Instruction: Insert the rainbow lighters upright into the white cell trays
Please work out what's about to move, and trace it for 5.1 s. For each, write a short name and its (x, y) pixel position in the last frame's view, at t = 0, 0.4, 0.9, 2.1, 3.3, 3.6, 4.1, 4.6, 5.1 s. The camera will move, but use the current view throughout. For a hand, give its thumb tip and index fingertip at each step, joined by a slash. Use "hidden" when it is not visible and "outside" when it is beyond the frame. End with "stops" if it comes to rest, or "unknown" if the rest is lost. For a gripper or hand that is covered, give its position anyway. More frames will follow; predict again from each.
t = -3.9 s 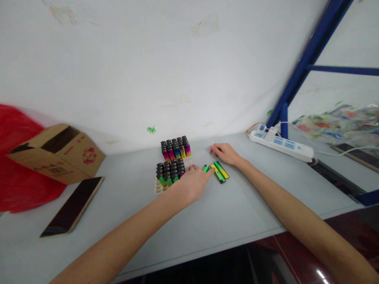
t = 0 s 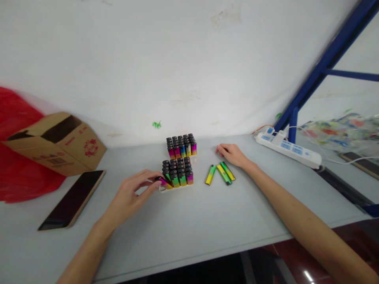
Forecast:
magenta-yellow lighter: (165, 183) (167, 179) (182, 182) stops
green-yellow lighter: (210, 175) (210, 175) (210, 175) (205, 192) (161, 171) stops
green-yellow lighter: (224, 174) (224, 174) (224, 174) (219, 193) (138, 174) (138, 174) (138, 174) hidden hidden
green-yellow lighter: (228, 171) (228, 171) (228, 171) (223, 198) (148, 171) (145, 171) (137, 171) (147, 179) (166, 157)
partly filled white tray of lighters: (177, 174) (177, 174) (180, 173) (189, 168) (196, 174) stops
left hand: (161, 183)/(164, 177) (166, 186)/(165, 165) (173, 186)/(168, 167) (225, 219)/(232, 203) (152, 169)/(152, 165) (151, 170)/(153, 168) (137, 159)/(141, 174) (150, 171)/(147, 183) (170, 160)/(171, 161)
right hand: (217, 146)/(216, 154) (217, 147)/(216, 154) (216, 147)/(216, 154) (214, 148)/(211, 148) (197, 188)/(190, 159) (197, 189)/(190, 160) (197, 188)/(189, 160) stops

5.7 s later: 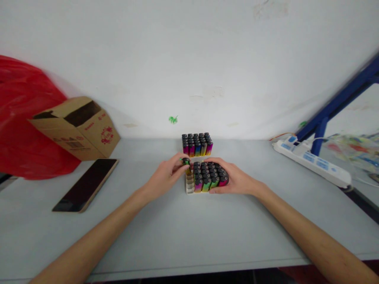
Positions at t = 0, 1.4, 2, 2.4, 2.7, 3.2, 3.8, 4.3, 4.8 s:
green-yellow lighter: hidden (166, 168) (160, 160) (159, 158) (162, 157) (161, 160) (167, 170) (172, 169) (179, 169)
left hand: (190, 166)/(191, 164) (170, 168)/(166, 169) (168, 159)/(168, 159) (171, 159)/(168, 157) (170, 155)/(169, 154) (172, 155)/(175, 163) (175, 168)/(171, 171) (183, 169)/(173, 170) (180, 164)/(184, 166)

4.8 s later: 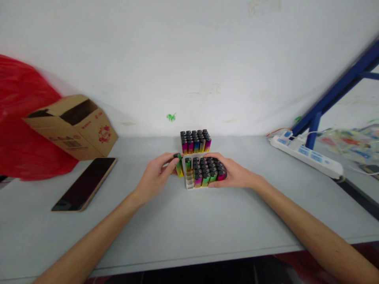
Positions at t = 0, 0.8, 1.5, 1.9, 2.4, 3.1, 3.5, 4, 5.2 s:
green-yellow lighter: (174, 160) (174, 160) (172, 161) (170, 149) (164, 157) (164, 162) (171, 164) (182, 170) (188, 172)
green-yellow lighter: (178, 165) (189, 169) (188, 169) (188, 169) (188, 169) (188, 169) (188, 169) (188, 169) hidden
left hand: (179, 160)/(183, 162) (187, 172)/(193, 158) (173, 164)/(172, 163) (176, 157)/(175, 153) (176, 154)/(171, 164) (176, 159)/(168, 170) (183, 163)/(175, 166) (184, 168)/(190, 165) (189, 175)/(194, 162)
right hand: (211, 189)/(203, 158) (211, 189)/(203, 158) (211, 190)/(203, 158) (211, 189)/(203, 157) (210, 189)/(202, 158) (210, 189)/(203, 158) (212, 192)/(203, 157) (222, 173)/(207, 150) (209, 188)/(203, 157)

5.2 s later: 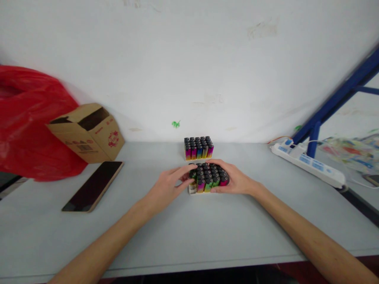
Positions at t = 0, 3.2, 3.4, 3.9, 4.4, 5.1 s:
green-yellow lighter: (192, 176) (188, 168) stops
partly filled white tray of lighters: (208, 178) (200, 163) (201, 163) (203, 173) (204, 173) (202, 183)
full white tray of lighters: (199, 148) (199, 148) (199, 148) (199, 148) (199, 148) (197, 157)
left hand: (193, 180)/(197, 168) (195, 178)/(185, 147) (196, 177)/(182, 143) (200, 186)/(190, 149) (197, 146)/(200, 140) (210, 158)/(200, 149)
right hand: (212, 194)/(206, 163) (255, 153)/(249, 167) (230, 143)/(223, 149) (214, 148)/(207, 142) (222, 164)/(223, 150) (201, 199)/(207, 175)

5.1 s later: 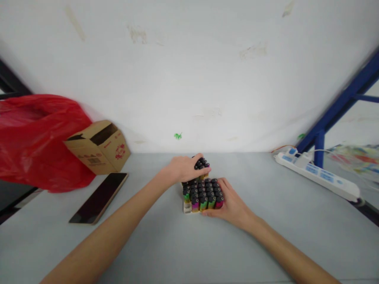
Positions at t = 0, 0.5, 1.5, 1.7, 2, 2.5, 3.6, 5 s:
partly filled white tray of lighters: (203, 196) (227, 187) (234, 180) stops
full white tray of lighters: (197, 169) (188, 176) (177, 178) (174, 181) (173, 181) stops
left hand: (212, 170)/(202, 160) (199, 173)/(194, 160) (182, 164)/(181, 166) (178, 166)/(178, 170) (178, 171)/(177, 177) (133, 186)/(126, 189) (91, 219)/(64, 229) (175, 170)/(177, 163)
right hand: (202, 213)/(208, 186) (230, 203)/(226, 174) (187, 202)/(185, 176) (173, 201)/(175, 168) (172, 199)/(175, 169) (173, 199)/(176, 171) (173, 199)/(176, 170) (179, 198)/(181, 166)

